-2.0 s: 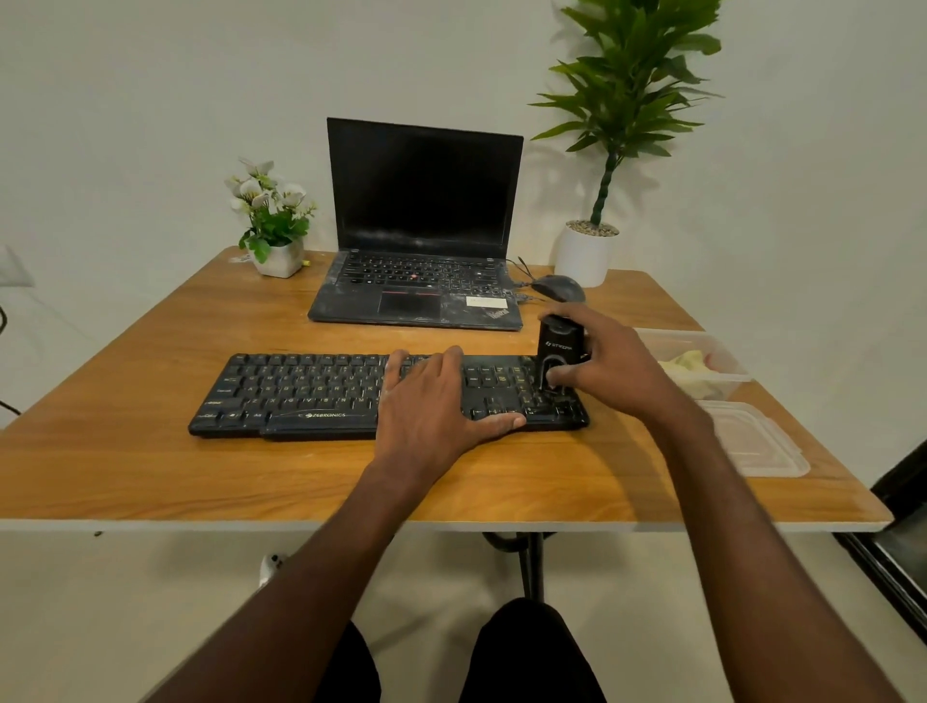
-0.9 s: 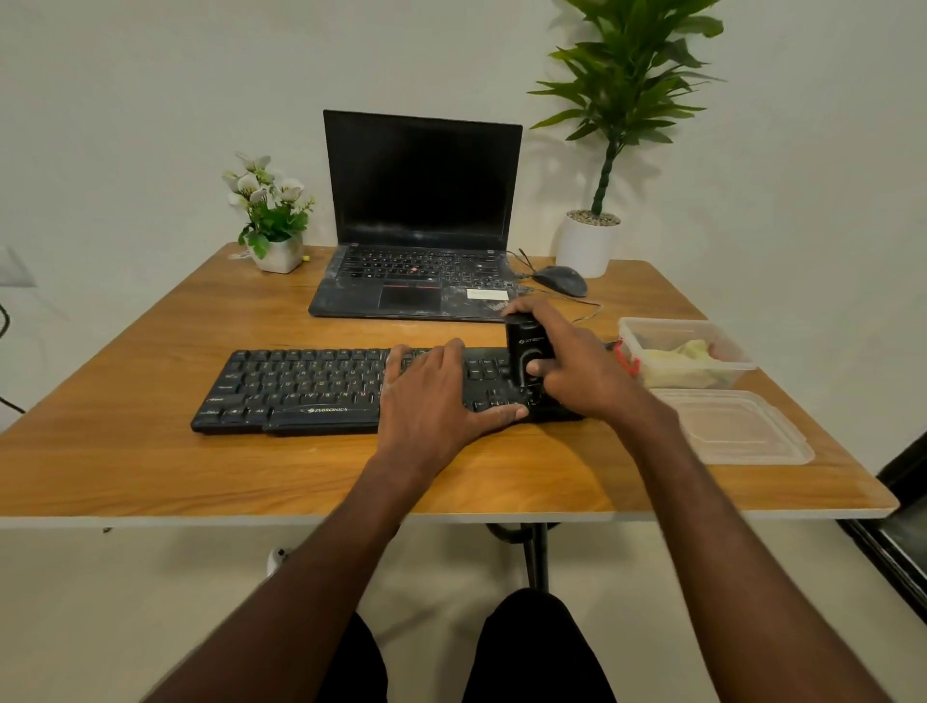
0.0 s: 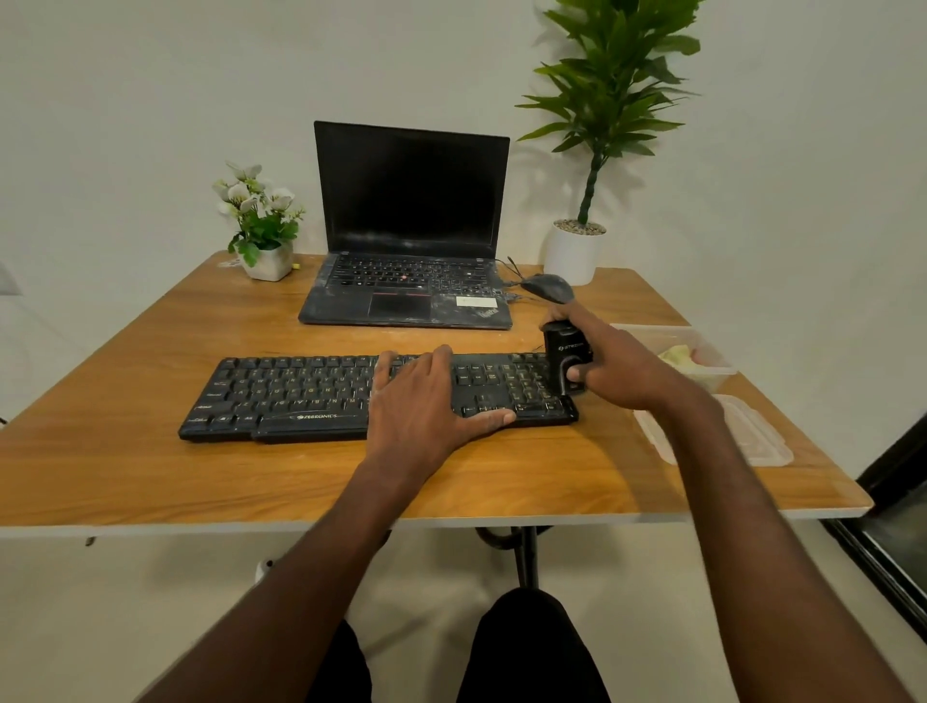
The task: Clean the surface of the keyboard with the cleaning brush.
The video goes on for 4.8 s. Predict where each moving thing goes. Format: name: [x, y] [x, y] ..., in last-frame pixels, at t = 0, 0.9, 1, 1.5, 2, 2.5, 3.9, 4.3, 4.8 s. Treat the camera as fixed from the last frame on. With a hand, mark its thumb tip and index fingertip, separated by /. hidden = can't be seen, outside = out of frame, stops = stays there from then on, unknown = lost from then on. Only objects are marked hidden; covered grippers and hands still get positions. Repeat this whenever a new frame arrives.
black cleaning brush: [566, 355] [425, 346] [398, 361] [193, 337] [216, 358] [183, 369] [154, 373] [195, 382] [238, 386]
left hand: [514, 413]/[449, 356] [225, 379]/[209, 328] [221, 410]/[205, 342] [232, 433]/[212, 339] [235, 438]/[207, 340] [230, 441]/[209, 346] [215, 448]/[223, 366] [215, 450]/[210, 343] [214, 453]/[211, 346]
right hand: [572, 374]/[545, 319] [414, 360]/[422, 284] [391, 372]/[393, 298] [190, 358]/[168, 278] [209, 374]/[171, 311] [177, 394]/[150, 320] [155, 398]/[111, 337] [187, 407]/[159, 336] [230, 409]/[193, 340]

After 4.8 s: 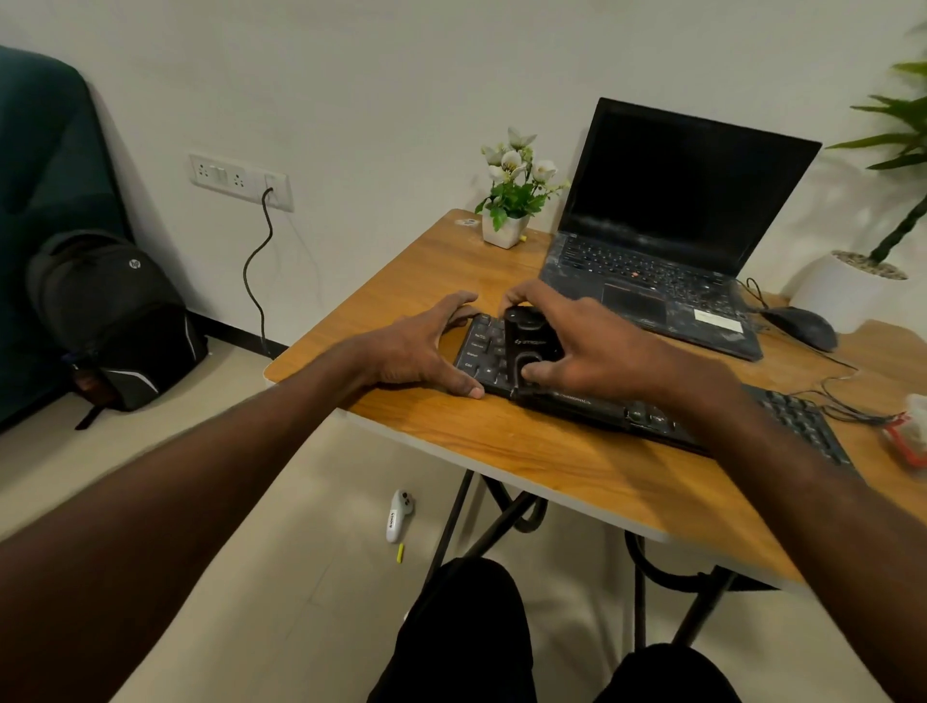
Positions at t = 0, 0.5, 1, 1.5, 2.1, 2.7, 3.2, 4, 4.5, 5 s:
black cleaning brush: [532, 348] [530, 357] [516, 332] [553, 331] [593, 344] [608, 350] [595, 351] [597, 359] [648, 370] [664, 403]
left hand: [482, 399]/[479, 299] [481, 401]/[480, 301] [497, 396]/[480, 296] [498, 396]/[481, 300] [497, 396]/[483, 302] [498, 399]/[485, 304] [496, 397]/[485, 304] [495, 396]/[484, 304] [501, 388]/[483, 307] [589, 365]/[575, 359]
right hand: [519, 366]/[505, 294] [518, 379]/[505, 303] [505, 353]/[507, 286] [543, 349]/[541, 284] [582, 363]/[582, 301] [596, 371]/[586, 309] [582, 375]/[581, 306] [587, 379]/[589, 310] [632, 387]/[641, 320] [649, 426]/[657, 357]

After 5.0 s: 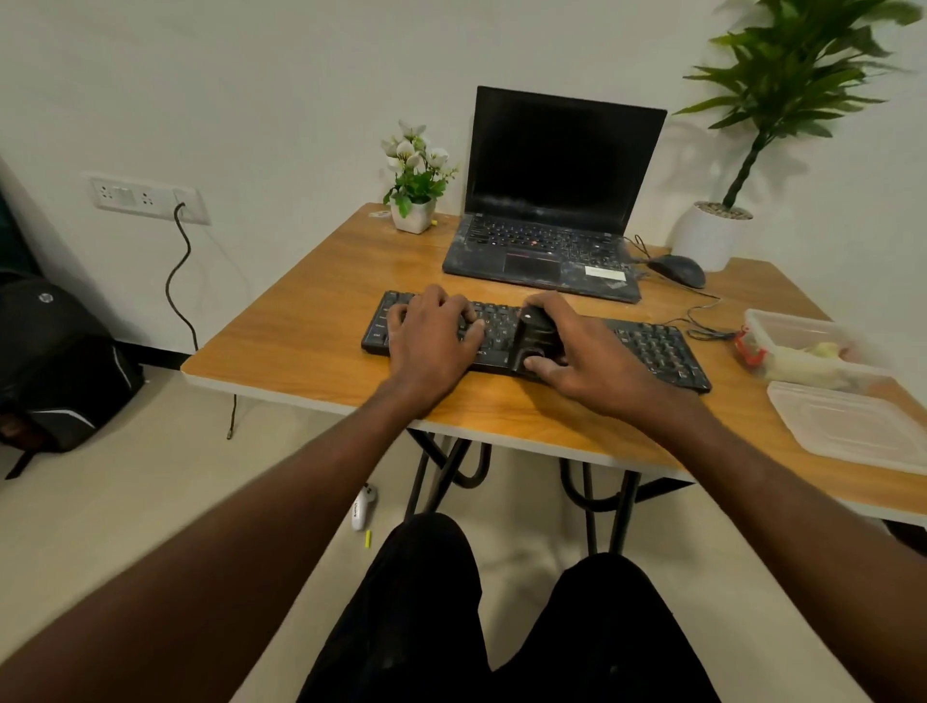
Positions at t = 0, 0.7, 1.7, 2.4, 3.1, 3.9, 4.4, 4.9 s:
black cleaning brush: [535, 339] [532, 334] [533, 315] [523, 304] [562, 300] [560, 299] [563, 297] [552, 307]
left hand: [481, 320]/[471, 318] [477, 317]/[469, 319] [462, 315]/[465, 315] [460, 318]/[469, 317] [460, 317]/[469, 317] [470, 311]/[464, 313] [498, 330]/[490, 319] [499, 330]/[491, 318]
right hand: [526, 361]/[524, 301] [526, 357]/[525, 299] [526, 327]/[516, 266] [517, 324]/[506, 269] [557, 317]/[563, 276] [546, 310]/[564, 282] [553, 320]/[559, 260] [540, 333]/[550, 271]

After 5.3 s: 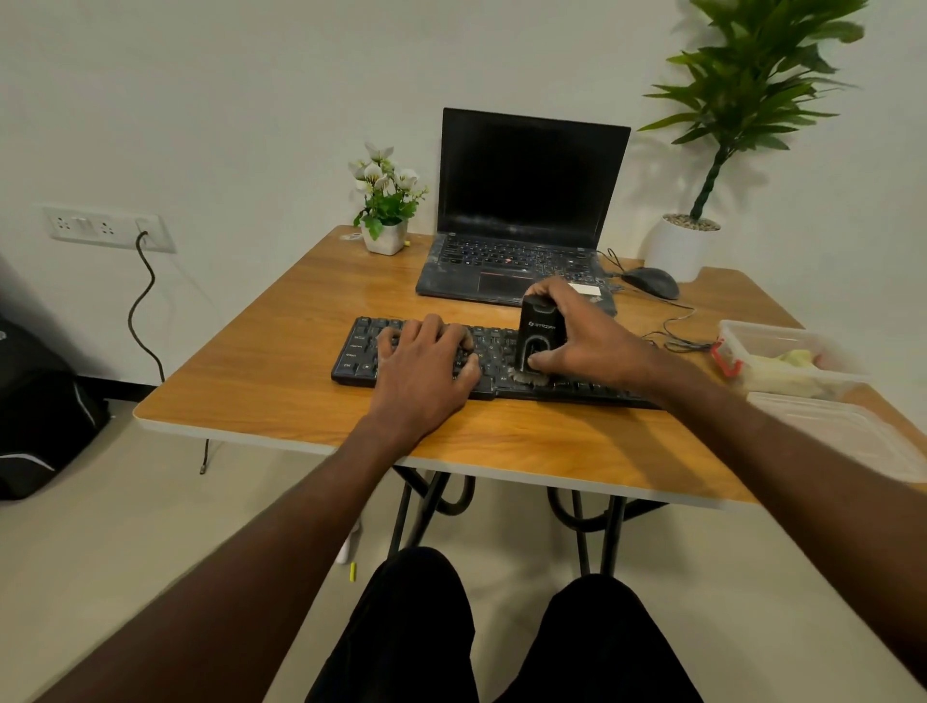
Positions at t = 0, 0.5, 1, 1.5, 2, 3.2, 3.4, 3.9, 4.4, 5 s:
black cleaning brush: [540, 335] [562, 346] [571, 350] [593, 333] [593, 354] [612, 352] [638, 341] [631, 342] [669, 351] [668, 358]
left hand: [474, 354]/[464, 343] [475, 355]/[464, 343] [474, 355]/[464, 345] [524, 339]/[518, 333] [529, 353]/[526, 344] stops
right hand: [531, 363]/[528, 299] [547, 371]/[553, 307] [556, 376]/[558, 311] [573, 354]/[596, 293] [576, 383]/[578, 315] [595, 378]/[613, 311] [618, 367]/[643, 303] [614, 367]/[625, 303] [645, 374]/[678, 312] [645, 376]/[667, 306]

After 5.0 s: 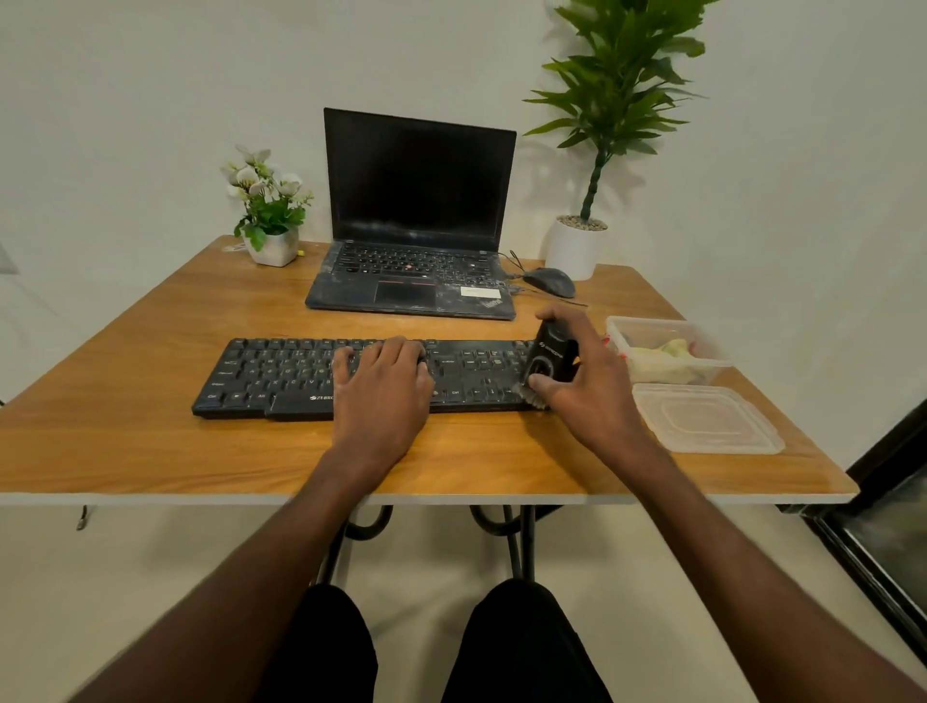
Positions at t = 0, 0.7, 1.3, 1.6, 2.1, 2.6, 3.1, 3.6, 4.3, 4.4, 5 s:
black cleaning brush: [549, 359] [575, 339] [597, 337] [574, 353] [576, 345] [570, 355] [595, 361] [597, 362] [550, 360] [529, 365] [529, 361]
right hand: [531, 378]/[543, 308] [560, 350]/[585, 287] [585, 350]/[609, 297] [557, 373]/[581, 307] [565, 368]/[566, 305] [559, 379]/[556, 316] [588, 391]/[569, 327] [586, 388]/[580, 320] [538, 383]/[533, 318] [522, 386]/[517, 323] [521, 385]/[515, 322]

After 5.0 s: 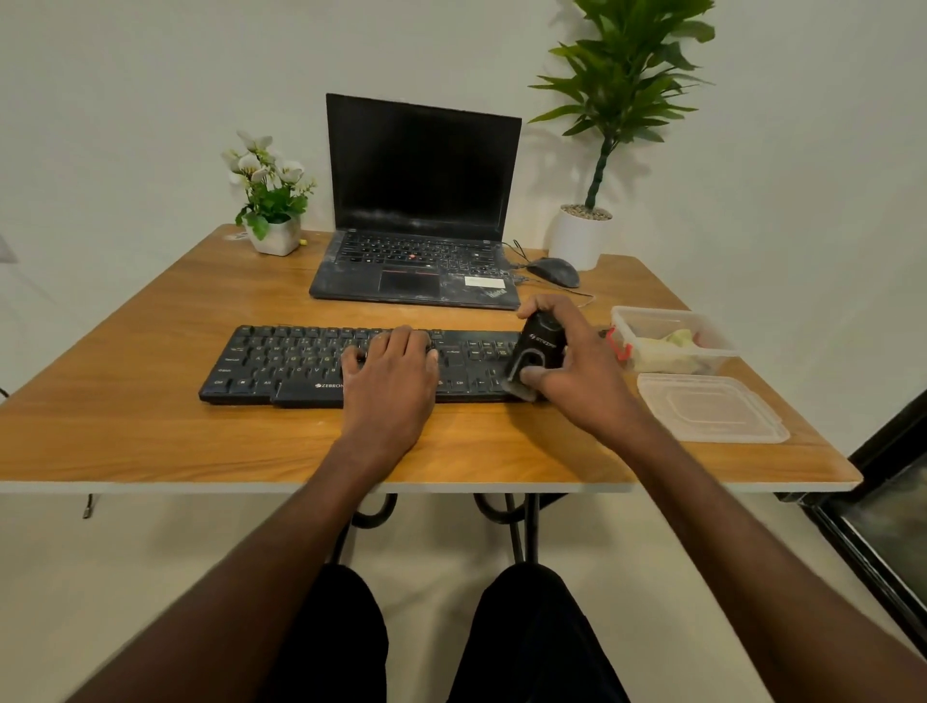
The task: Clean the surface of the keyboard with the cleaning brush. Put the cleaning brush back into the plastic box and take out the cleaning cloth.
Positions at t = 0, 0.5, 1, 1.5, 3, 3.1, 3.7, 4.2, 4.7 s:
black cleaning brush: [536, 352] [554, 338] [430, 360] [470, 359] [775, 376] [772, 383] [736, 407] stops
left hand: [429, 352]/[425, 348] [430, 348]/[428, 345] [379, 381]/[342, 332] [345, 350]/[337, 333] [650, 369]/[644, 351] [669, 374]/[657, 354] [661, 399]/[649, 364] [651, 373]/[648, 342] [653, 377]/[659, 329]
right hand: [528, 375]/[523, 312] [549, 364]/[536, 300] [429, 386]/[405, 325] [467, 380]/[439, 322] [778, 358]/[801, 342] [771, 363]/[795, 353] [744, 388]/[761, 384] [786, 372]/[767, 356] [687, 332]/[673, 337]

